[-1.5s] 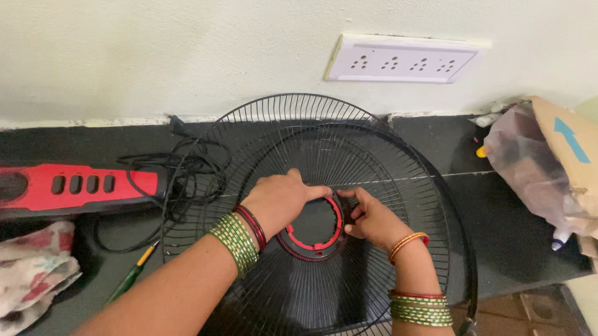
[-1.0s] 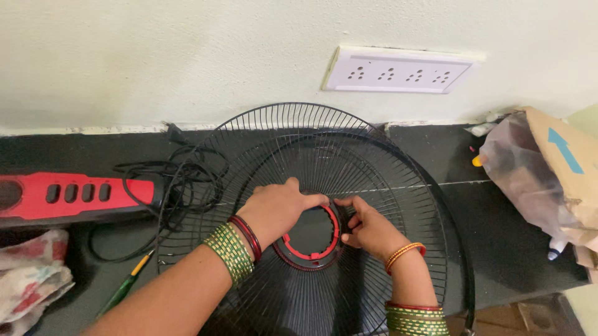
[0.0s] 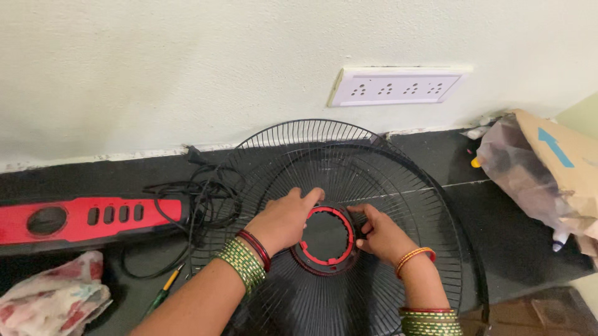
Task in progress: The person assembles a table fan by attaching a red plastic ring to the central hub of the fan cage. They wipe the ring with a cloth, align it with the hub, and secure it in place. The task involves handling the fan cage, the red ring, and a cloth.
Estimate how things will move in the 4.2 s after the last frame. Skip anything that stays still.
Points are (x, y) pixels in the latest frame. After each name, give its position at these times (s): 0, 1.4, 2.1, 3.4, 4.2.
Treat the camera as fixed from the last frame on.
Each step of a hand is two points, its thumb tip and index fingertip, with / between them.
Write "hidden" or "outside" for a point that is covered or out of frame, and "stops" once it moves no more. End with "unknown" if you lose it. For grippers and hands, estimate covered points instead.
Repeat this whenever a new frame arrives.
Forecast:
small metal screw: hidden (216, 219) (173, 245) hidden hidden
left hand: (304, 226)/(319, 198) (204, 217)/(187, 202) (152, 250)/(154, 243) (158, 273)/(161, 274) (153, 264)/(156, 260)
right hand: (357, 244)/(350, 210) (224, 229)/(246, 224) (186, 269)/(190, 246) (184, 256)/(193, 228) (181, 262)/(189, 244)

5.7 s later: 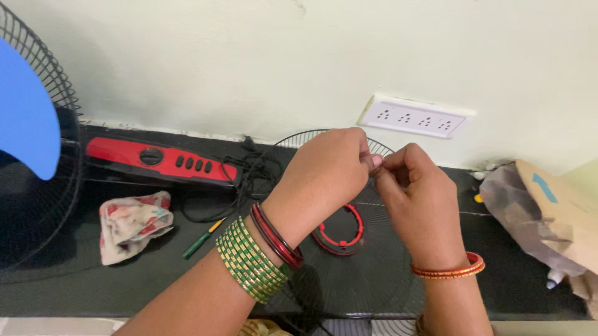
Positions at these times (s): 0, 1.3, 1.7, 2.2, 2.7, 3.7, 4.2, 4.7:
small metal screw: (379, 163) (373, 185) (354, 179) (345, 190) stops
left hand: (376, 157)/(358, 159) (347, 191)/(336, 181) (332, 184)/(333, 181) (335, 190)/(338, 180) (336, 190)/(341, 177) (341, 192)/(344, 177) stops
right hand: (376, 166)/(390, 172) (377, 188)/(380, 186) (359, 182)/(360, 179) (349, 190)/(351, 189) (347, 195)/(347, 191) stops

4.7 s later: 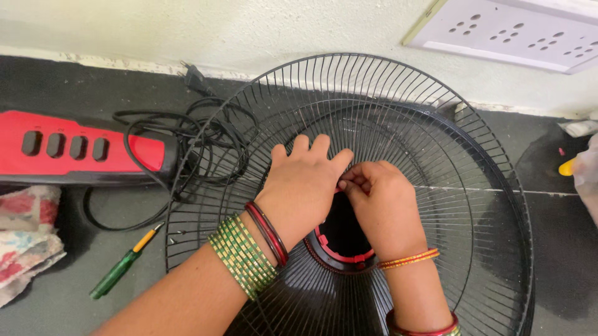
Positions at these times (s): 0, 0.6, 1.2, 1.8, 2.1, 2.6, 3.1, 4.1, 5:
left hand: (337, 187)/(342, 163) (332, 185)/(344, 160) (326, 184)/(343, 159) (325, 190)/(339, 163) (325, 190)/(339, 167) (325, 192)/(341, 163) (325, 190)/(339, 167) (361, 232)/(365, 223) (121, 220)/(114, 200)
right hand: (349, 186)/(350, 181) (343, 181)/(353, 182) (352, 170)/(358, 177) (346, 191)/(346, 180) (345, 192)/(347, 186) (342, 182)/(348, 186) (340, 187)/(349, 190) (414, 222)/(439, 236) (97, 246)/(143, 224)

